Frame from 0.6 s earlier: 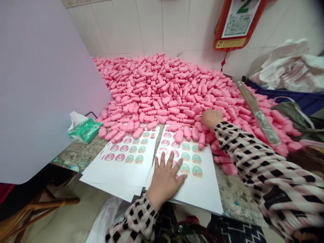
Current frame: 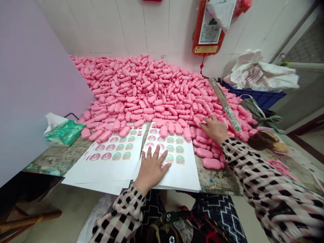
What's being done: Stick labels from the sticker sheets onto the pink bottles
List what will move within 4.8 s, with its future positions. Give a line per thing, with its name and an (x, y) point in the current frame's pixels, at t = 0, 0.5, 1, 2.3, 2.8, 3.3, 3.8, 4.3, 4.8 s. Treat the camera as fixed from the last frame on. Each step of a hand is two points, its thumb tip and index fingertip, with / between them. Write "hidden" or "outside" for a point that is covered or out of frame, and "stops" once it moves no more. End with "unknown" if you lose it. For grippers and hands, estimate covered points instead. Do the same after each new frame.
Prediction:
pink plastic bottle: (187, 134) (187, 134) (186, 131) (166, 189) (166, 191) (167, 190) (162, 195) (157, 200) (157, 178)
pink oval sticker: (161, 172) (161, 172) (161, 172) (161, 172) (161, 172) (161, 172) (162, 173) (169, 160) (154, 185)
right hand: (199, 124)/(201, 119) (207, 158)/(201, 150) (186, 137)/(187, 133) (170, 168)/(169, 166) (170, 168)/(170, 169) (170, 171)/(169, 173) (164, 168)/(168, 171) (172, 160)/(175, 161) (158, 186)/(164, 186)

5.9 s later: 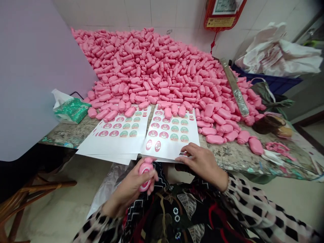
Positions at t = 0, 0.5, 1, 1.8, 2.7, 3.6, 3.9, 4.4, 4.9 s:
pink plastic bottle: (215, 139) (215, 138) (189, 145) (156, 161) (161, 163) (154, 170) (148, 161) (155, 161) (154, 163)
pink oval sticker: (157, 146) (157, 146) (157, 146) (157, 146) (157, 146) (163, 138) (157, 150) (157, 160) (156, 167)
right hand: (178, 157)/(182, 155) (219, 144)/(215, 138) (195, 150)/(190, 143) (166, 143)/(166, 142) (165, 145)/(165, 148) (165, 137)/(169, 140) (161, 148)/(167, 149) (162, 159)/(165, 160) (165, 161)/(170, 160)

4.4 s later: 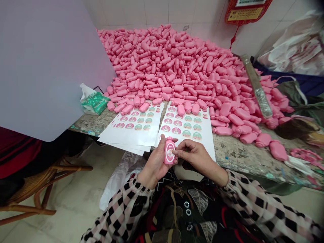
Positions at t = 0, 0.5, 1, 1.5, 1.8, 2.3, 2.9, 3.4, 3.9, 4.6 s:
pink plastic bottle: (170, 152) (168, 154) (137, 183) hidden hidden hidden hidden hidden hidden hidden
pink plastic bottle: (223, 131) (223, 131) (223, 131) (221, 129) (171, 156) (161, 153) (166, 155) (167, 156) (167, 157) (158, 149)
pink oval sticker: (170, 153) (169, 159) hidden hidden hidden hidden hidden hidden hidden hidden
pink oval sticker: (162, 138) (162, 138) (162, 138) (162, 138) (162, 138) (162, 138) (162, 138) (162, 138) (160, 136) (160, 148)
left hand: (165, 136)/(177, 140) (176, 148)/(175, 145) (144, 184)/(139, 177) (141, 195)/(141, 188) (160, 159)/(163, 152) (164, 155)/(164, 144) (165, 155)/(167, 142) (166, 158)/(167, 141) (165, 158)/(167, 142) (150, 133)/(164, 138)
right hand: (175, 151)/(178, 153) (177, 154)/(182, 154) (220, 139)/(217, 134) (221, 134)/(220, 128) (175, 155)/(171, 146) (170, 136)/(168, 134) (168, 136)/(168, 138) (165, 137)/(167, 140) (162, 133)/(165, 133) (164, 146)/(169, 147)

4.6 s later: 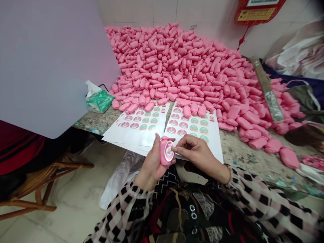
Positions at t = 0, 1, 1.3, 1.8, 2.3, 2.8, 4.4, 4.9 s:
pink plastic bottle: (166, 151) (169, 156) (165, 171) hidden hidden hidden hidden hidden
pink plastic bottle: (187, 111) (187, 111) (187, 111) (186, 109) (188, 130) (204, 138) (190, 111) (190, 112)
pink oval sticker: (169, 151) (169, 157) (164, 173) hidden hidden hidden hidden hidden
left hand: (158, 134)/(173, 140) (181, 161)/(178, 147) (174, 166)/(173, 163) (141, 187)/(141, 187) (162, 149)/(158, 142) (168, 144)/(162, 142) unknown
right hand: (174, 148)/(178, 150) (180, 155)/(183, 152) (173, 151)/(176, 148) (186, 112)/(189, 108) (194, 133)/(193, 129) (210, 141)/(208, 137) (194, 114)/(195, 109) (195, 115)/(196, 109)

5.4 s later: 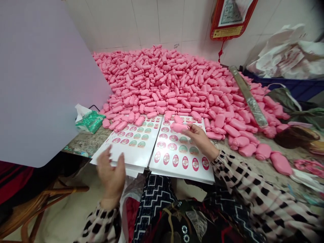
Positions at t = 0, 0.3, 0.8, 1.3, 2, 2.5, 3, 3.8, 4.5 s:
pink plastic bottle: (179, 128) (176, 153) (187, 155) (203, 146) (202, 147) (203, 148) (203, 148) (192, 142) (194, 146)
pink oval sticker: hidden (202, 136) (202, 136) (202, 136) (202, 136) (202, 136) (202, 136) (201, 138) (195, 146)
right hand: (184, 130)/(184, 127) (181, 156)/(182, 157) (214, 147)/(211, 146) (210, 135)/(208, 135) (209, 136)/(208, 137) (208, 136)/(207, 138) (205, 134)/(207, 137) (208, 136)/(210, 139) (200, 143)/(202, 147)

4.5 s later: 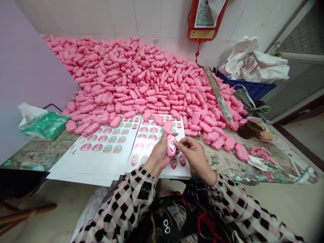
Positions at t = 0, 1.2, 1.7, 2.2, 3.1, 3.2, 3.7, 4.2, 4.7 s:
pink plastic bottle: (171, 145) (137, 199) hidden hidden hidden hidden hidden hidden hidden
pink plastic bottle: (195, 118) (195, 118) (194, 118) (179, 152) (183, 159) stops
pink oval sticker: (172, 145) (136, 202) hidden hidden hidden hidden hidden hidden hidden
left hand: (164, 130)/(177, 135) (145, 191)/(147, 189) (118, 226)/(116, 229) unknown
right hand: (176, 143)/(178, 146) (189, 138)/(186, 132) (194, 128)/(194, 125) (186, 147)/(184, 140) (188, 144)/(186, 144) stops

